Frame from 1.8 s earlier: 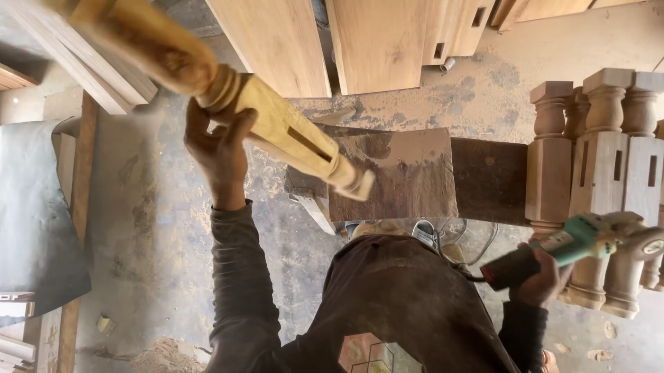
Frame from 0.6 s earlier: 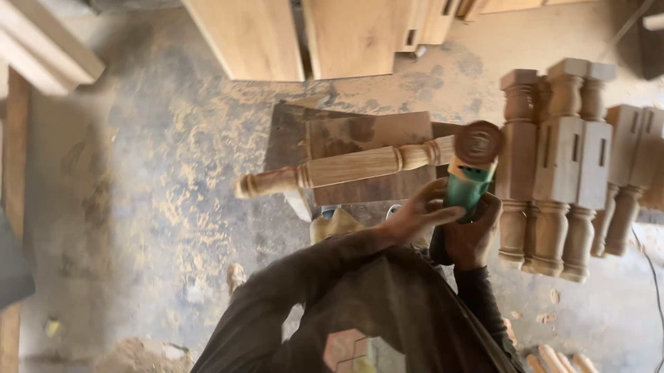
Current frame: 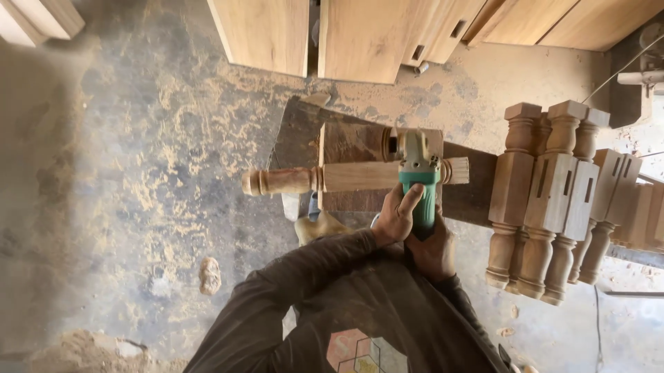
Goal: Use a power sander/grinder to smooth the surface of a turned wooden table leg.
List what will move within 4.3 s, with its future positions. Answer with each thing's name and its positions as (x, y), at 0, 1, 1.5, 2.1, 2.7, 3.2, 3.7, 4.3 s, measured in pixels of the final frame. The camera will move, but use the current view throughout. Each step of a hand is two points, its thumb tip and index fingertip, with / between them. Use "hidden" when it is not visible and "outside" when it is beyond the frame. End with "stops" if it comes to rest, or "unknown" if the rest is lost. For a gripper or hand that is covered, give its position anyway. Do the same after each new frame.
turned wooden table leg: (356, 176) (369, 164) (363, 165) stops
green angle grinder: (418, 189) (514, 185) (514, 173) (508, 162) (513, 171) (516, 178) (521, 183) (523, 176)
left hand: (421, 187)/(427, 184) (397, 126)/(382, 142) stops
right hand: (402, 225)/(419, 210) (504, 186)/(513, 185) (504, 175)/(510, 175) (498, 163)/(506, 166) (502, 173)/(511, 175) (505, 181)/(516, 181) (510, 186)/(519, 187) (514, 174)/(520, 180)

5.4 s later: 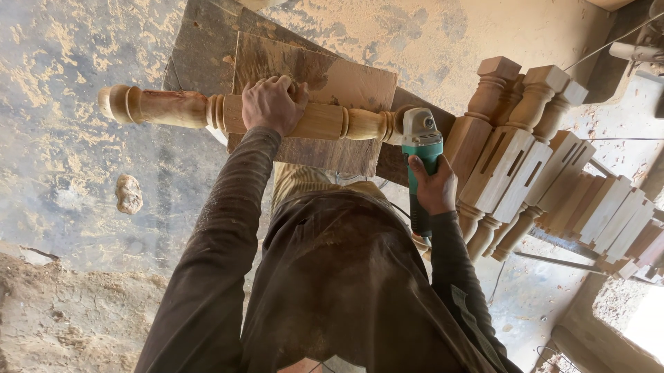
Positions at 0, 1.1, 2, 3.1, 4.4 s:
green angle grinder: (423, 157) (434, 180) (408, 168) (392, 162) (304, 169)
left hand: (305, 84)/(289, 100) (308, 82)/(292, 97) (223, 119)/(198, 98) (217, 118)/(194, 100) (134, 94)/(109, 75)
right hand: (411, 158)/(423, 160) (424, 180)/(433, 182) (401, 160)/(407, 174) (384, 153)/(390, 166) (290, 166)/(310, 172)

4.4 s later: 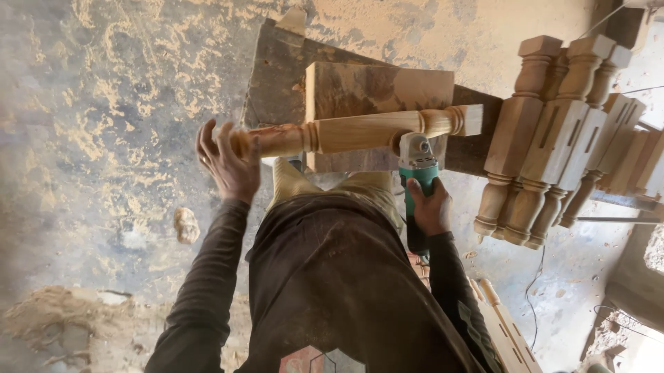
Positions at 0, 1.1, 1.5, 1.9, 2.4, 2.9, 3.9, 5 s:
green angle grinder: (418, 180) (357, 185) (389, 180) (430, 177) (431, 168) (403, 173) (383, 168) (416, 158)
left hand: (258, 136)/(231, 123) (372, 196)/(367, 187) (405, 194)/(399, 185) (446, 190)/(436, 186) (447, 180)/(430, 175) (418, 188)/(401, 180) (399, 180)/(390, 171) (432, 171)/(404, 161)
right hand: (409, 180)/(419, 181) (347, 196)/(364, 182) (379, 193)/(393, 184) (420, 184)/(430, 184) (425, 176)/(432, 177) (393, 185)/(403, 178) (382, 186)/(391, 168) (408, 172)/(418, 165)

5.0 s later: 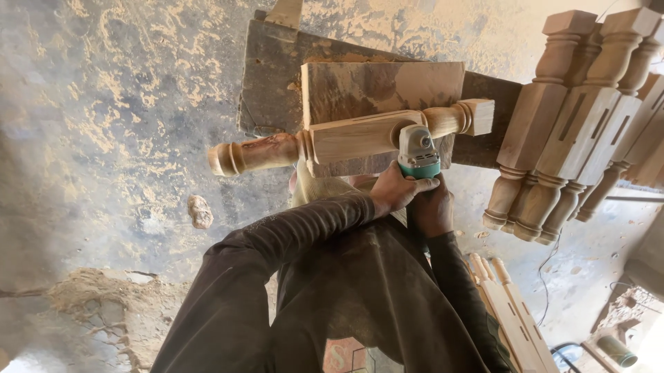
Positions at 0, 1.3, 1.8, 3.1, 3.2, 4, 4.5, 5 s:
green angle grinder: (420, 167) (373, 159) (419, 154) (411, 150) (402, 149) (353, 164) (396, 163) (421, 168)
left hand: (436, 184)/(408, 167) (391, 171)/(378, 159) (437, 168)/(409, 158) (427, 168)/(393, 154) (419, 168)/(387, 153) (371, 183)/(367, 169) (410, 182)/(385, 163) (434, 188)/(411, 167)
right hand: (411, 182)/(422, 173) (365, 178)/(380, 157) (413, 171)/(425, 155) (405, 167)/(408, 157) (396, 167)/(398, 160) (346, 182)/(361, 157) (386, 178)/(399, 166) (409, 179)/(423, 177)

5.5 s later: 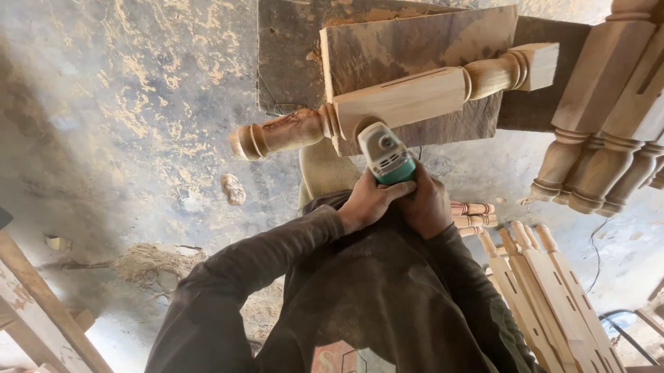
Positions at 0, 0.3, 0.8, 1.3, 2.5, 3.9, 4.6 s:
turned wooden table leg: (394, 104) (394, 104) (394, 104) (394, 104) (397, 82) (398, 97) (398, 97)
green angle grinder: (393, 167) (385, 167) (458, 157) (519, 175) (472, 168) (441, 152) (465, 163)
left hand: (412, 189)/(404, 169) (404, 184)/(393, 161) (476, 178)/(446, 155) (449, 156)/(443, 118) (327, 128)/(308, 86) (454, 174)/(446, 170) (476, 186)/(460, 179)
right hand: (391, 183)/(407, 153) (383, 185)/(398, 150) (458, 172)/(468, 155) (512, 180)/(509, 174) (467, 173)/(461, 173) (428, 174)/(441, 166) (447, 175)/(462, 170)

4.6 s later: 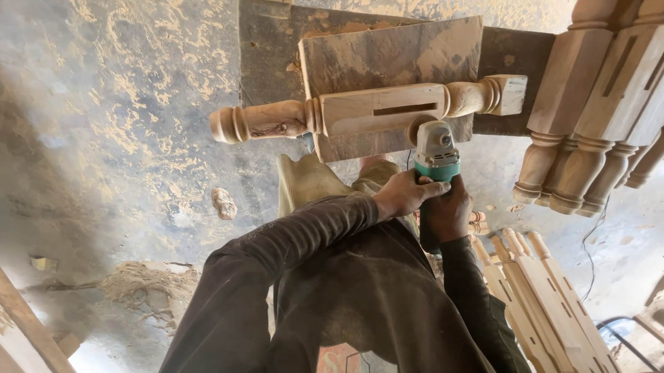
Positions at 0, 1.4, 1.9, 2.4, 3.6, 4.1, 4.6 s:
green angle grinder: (438, 167) (444, 167) (463, 155) (403, 153) (397, 141) (468, 136) (415, 132)
left hand: (448, 188)/(436, 183) (456, 189)/(449, 182) (475, 174)/(458, 169) (418, 175)/(415, 171) (411, 160)/(408, 153) (478, 156)/(464, 159) (426, 152)/(419, 152)
right hand: (422, 179)/(436, 174) (431, 181)/(445, 174) (450, 167)/(462, 161) (395, 172)/(407, 162) (390, 159)/(402, 142) (458, 149)/(468, 149) (408, 151)/(421, 142)

